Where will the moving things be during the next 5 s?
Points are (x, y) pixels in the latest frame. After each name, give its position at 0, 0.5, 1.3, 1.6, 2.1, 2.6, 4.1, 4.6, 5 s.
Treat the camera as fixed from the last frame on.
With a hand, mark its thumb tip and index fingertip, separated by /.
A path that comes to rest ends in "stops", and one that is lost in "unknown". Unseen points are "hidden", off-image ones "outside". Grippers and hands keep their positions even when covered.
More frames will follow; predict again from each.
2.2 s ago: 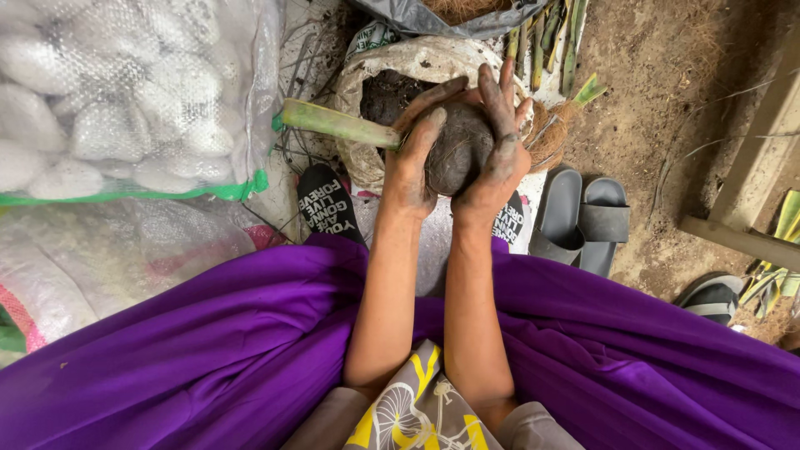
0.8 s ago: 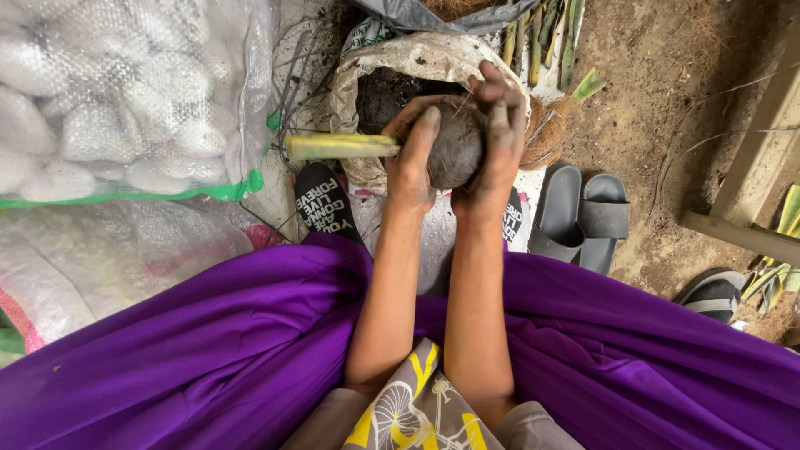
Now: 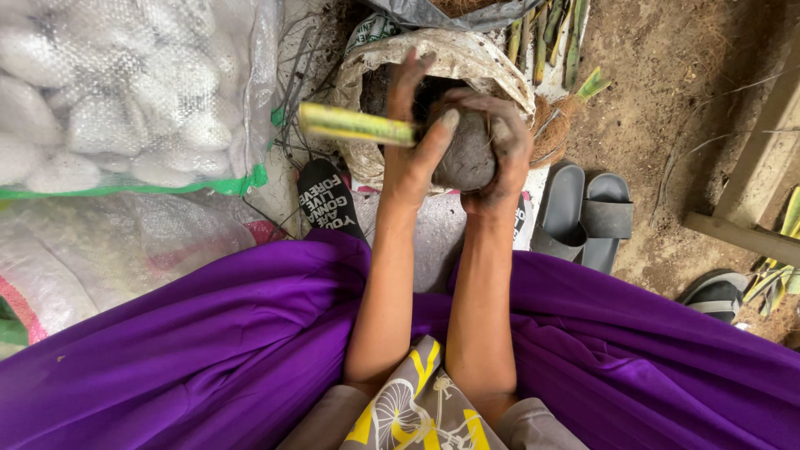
soil ball with snake plant cutting: (460, 149) (454, 146) (463, 136) (455, 133) (444, 127) (456, 149) (459, 156) (447, 146) (464, 159)
left hand: (452, 124)/(424, 62) (449, 129)/(453, 89) (476, 143)/(464, 93) (431, 124)/(439, 85) (410, 106)/(424, 84) (453, 124)/(440, 70) (456, 129)/(473, 126) (420, 105)/(437, 90) (461, 136)/(476, 121)
right hand: (501, 129)/(468, 104) (556, 128)/(485, 66) (531, 119)/(493, 80) (459, 137)/(467, 83) (439, 145)/(461, 75) (530, 116)/(466, 74) (539, 128)/(459, 85) (501, 153)/(443, 101) (578, 129)/(504, 59)

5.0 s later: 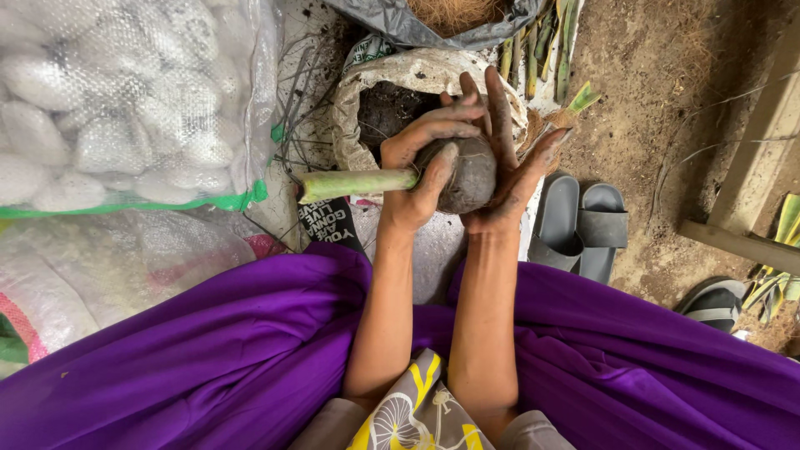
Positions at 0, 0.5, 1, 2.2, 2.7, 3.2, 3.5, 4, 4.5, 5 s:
soil ball with snake plant cutting: (459, 172) (452, 161) (460, 174) (412, 150) (416, 150) (406, 148) (416, 147) (420, 152) (450, 171) (442, 158)
left hand: (456, 150)/(470, 135) (433, 123)/(418, 86) (465, 157)/(475, 129) (376, 118)/(399, 105) (386, 128)/(400, 114) (373, 124)/(388, 115) (392, 118)/(403, 107) (399, 128)/(414, 112) (453, 149)/(457, 133) (427, 127)/(444, 114)
right hand: (569, 142)/(495, 76) (506, 143)/(464, 118) (549, 142)/(474, 95) (517, 158)/(489, 76) (532, 143)/(481, 76) (491, 150)/(478, 76) (517, 146)/(483, 72) (551, 133)/(476, 69) (486, 131)/(455, 117) (515, 138)/(476, 85)

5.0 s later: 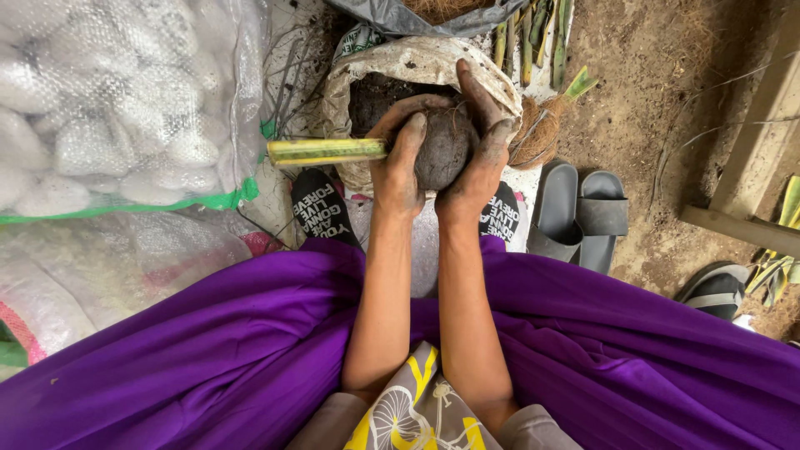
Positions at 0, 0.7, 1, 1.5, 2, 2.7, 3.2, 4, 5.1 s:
soil ball with snake plant cutting: (438, 149) (449, 160) (450, 140) (447, 152) (450, 143) (455, 148) (440, 149) (430, 157) (445, 153)
left hand: (422, 118)/(439, 104) (452, 135)/(426, 76) (435, 114)/(437, 96) (443, 126)/(423, 78) (372, 144)/(397, 74) (449, 120)/(417, 78) (420, 105)/(423, 99) (399, 114)/(433, 94) (420, 114)/(443, 97)
right hand: (511, 126)/(470, 73) (501, 129)/(448, 111) (512, 135)/(468, 97) (494, 119)/(445, 88) (531, 132)/(477, 98) (510, 119)/(462, 88) (489, 143)/(442, 88) (443, 158)/(433, 100) (495, 146)/(460, 95)

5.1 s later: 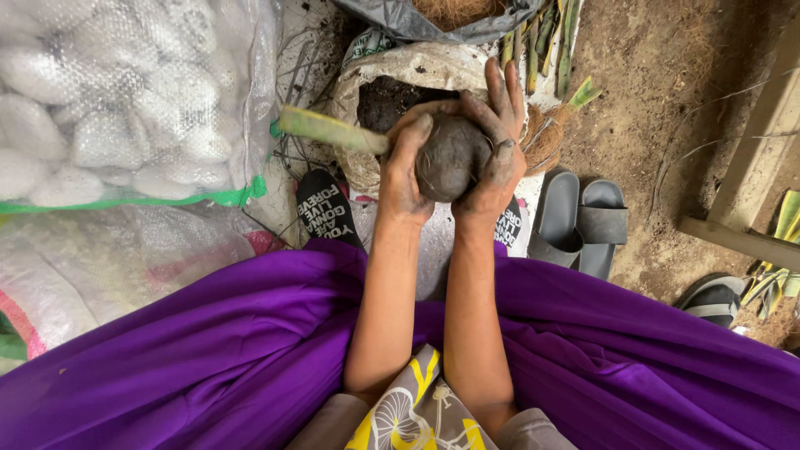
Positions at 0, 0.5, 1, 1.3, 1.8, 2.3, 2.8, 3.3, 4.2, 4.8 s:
soil ball with snake plant cutting: (449, 157) (461, 169) (456, 151) (451, 163) (458, 167) (450, 165) (460, 166) (444, 161) (450, 164) (455, 156)
left hand: (425, 119)/(448, 103) (465, 143)/(479, 139) (439, 116)/(450, 104) (450, 138)/(461, 122) (449, 136)/(439, 90) (440, 141)/(459, 131) (460, 135)/(420, 68) (431, 133)/(451, 114) (443, 136)/(457, 122) (437, 116)/(437, 92)
right hand: (500, 153)/(465, 101) (546, 130)/(457, 104) (528, 134)/(476, 80) (540, 128)/(468, 78) (497, 132)/(455, 103) (553, 134)/(485, 69) (508, 135)/(460, 110) (538, 142)/(487, 65) (545, 138)/(497, 65) (506, 145)/(460, 114)

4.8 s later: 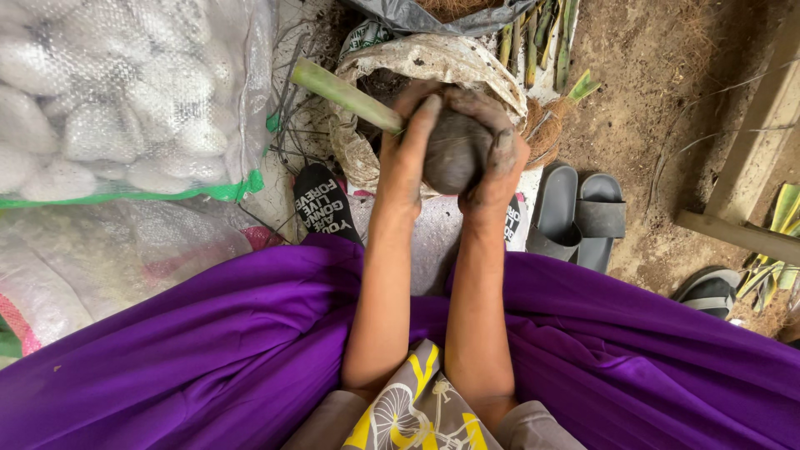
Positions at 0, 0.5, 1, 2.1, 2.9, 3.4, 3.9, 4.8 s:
soil ball with snake plant cutting: (454, 150) (457, 151) (449, 143) (360, 143) (359, 144) (347, 140) (344, 141) (366, 157)
left hand: (435, 110)/(435, 86) (455, 135)/(447, 96) (426, 122)/(439, 101) (325, 115)/(339, 103) (326, 116)/(338, 103) (305, 118)/(315, 103) (305, 116)/(317, 102) (353, 119)/(365, 110)
right hand: (505, 139)/(459, 107) (539, 124)/(465, 80) (517, 140)/(477, 69) (391, 189)/(401, 129) (396, 160)/(439, 132) (399, 145)/(447, 130) (368, 123)/(394, 89) (374, 107)/(398, 85)

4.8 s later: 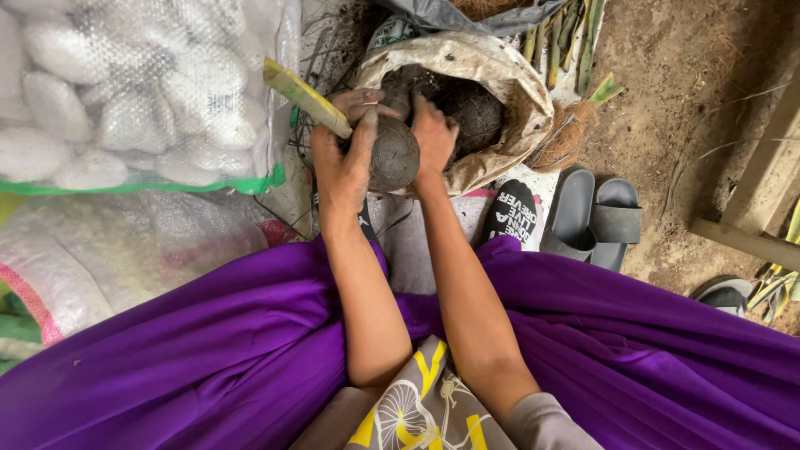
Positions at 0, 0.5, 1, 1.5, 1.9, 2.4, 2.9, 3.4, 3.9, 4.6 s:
soil ball with snake plant cutting: (384, 154) (421, 169) (425, 185) (410, 179) (415, 175) (417, 173) (416, 166) (419, 157) (419, 144) (428, 145)
small soil ball: hidden hidden hidden (478, 118) (448, 105) (448, 105) (448, 105) (448, 105) hidden hidden
large rough soil clump: (472, 115) (476, 118) (456, 124) hidden hidden hidden hidden (471, 123) hidden hidden
handful of fibrous soil: hidden hidden hidden hidden hidden hidden hidden (514, 110) (474, 118) (452, 121)
left hand: (373, 116)/(385, 107) (442, 133)/(430, 117) (451, 150)/(428, 107) (429, 133)/(405, 101) (429, 130)/(417, 125) (433, 126)/(417, 103) (426, 118)/(407, 101) (412, 107)/(406, 98) (379, 97)/(406, 94) (405, 113)/(426, 91)
right hand: (390, 104)/(415, 82) (483, 126)/(507, 109) (483, 107)/(484, 100) (451, 103)/(494, 104) (482, 100)/(489, 100) (472, 99)/(462, 116) (461, 104)/(470, 100) (491, 105)/(493, 93) (453, 124)/(459, 106) (466, 145)/(458, 94)

